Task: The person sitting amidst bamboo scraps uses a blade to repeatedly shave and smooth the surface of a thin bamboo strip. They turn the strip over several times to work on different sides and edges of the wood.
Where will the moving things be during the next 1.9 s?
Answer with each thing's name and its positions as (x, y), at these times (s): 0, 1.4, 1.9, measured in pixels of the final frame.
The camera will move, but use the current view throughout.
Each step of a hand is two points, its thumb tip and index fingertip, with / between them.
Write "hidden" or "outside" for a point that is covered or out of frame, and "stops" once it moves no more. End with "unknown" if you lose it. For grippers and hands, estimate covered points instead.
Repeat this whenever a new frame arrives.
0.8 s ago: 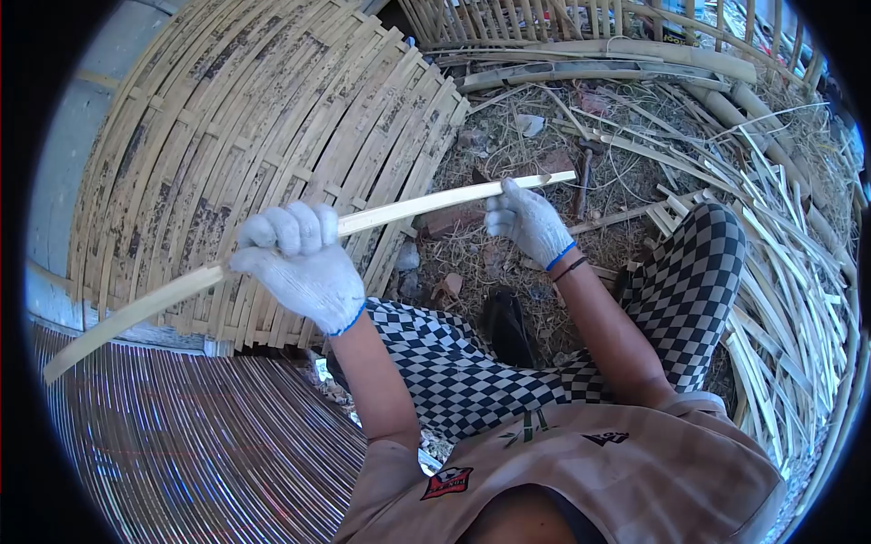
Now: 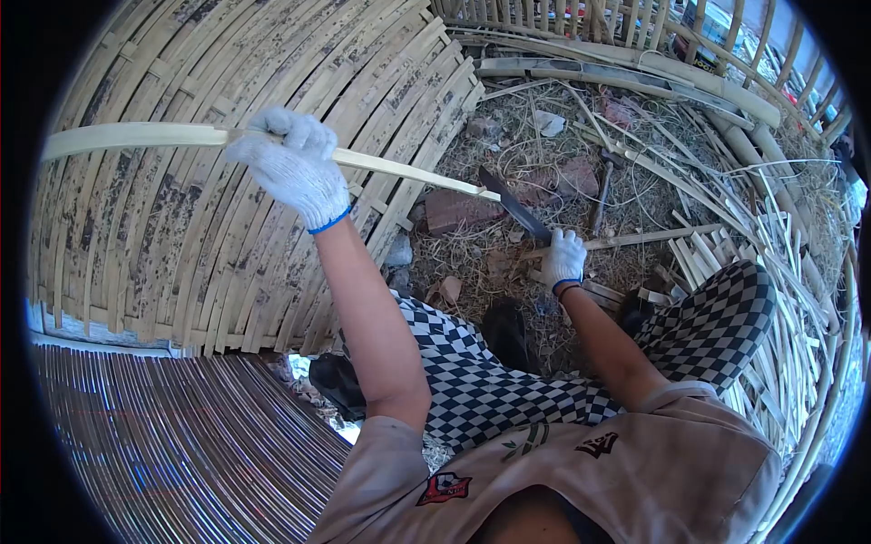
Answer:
long thin pale bamboo strip: (340, 156) (391, 143) (405, 147)
dark-bladed machete: (520, 212) (521, 175) (439, 150)
left hand: (210, 151)/(286, 134) (243, 140)/(339, 118) (255, 142)/(344, 141)
right hand: (547, 256)/(558, 239) (517, 222)/(523, 205) (472, 224)/(481, 207)

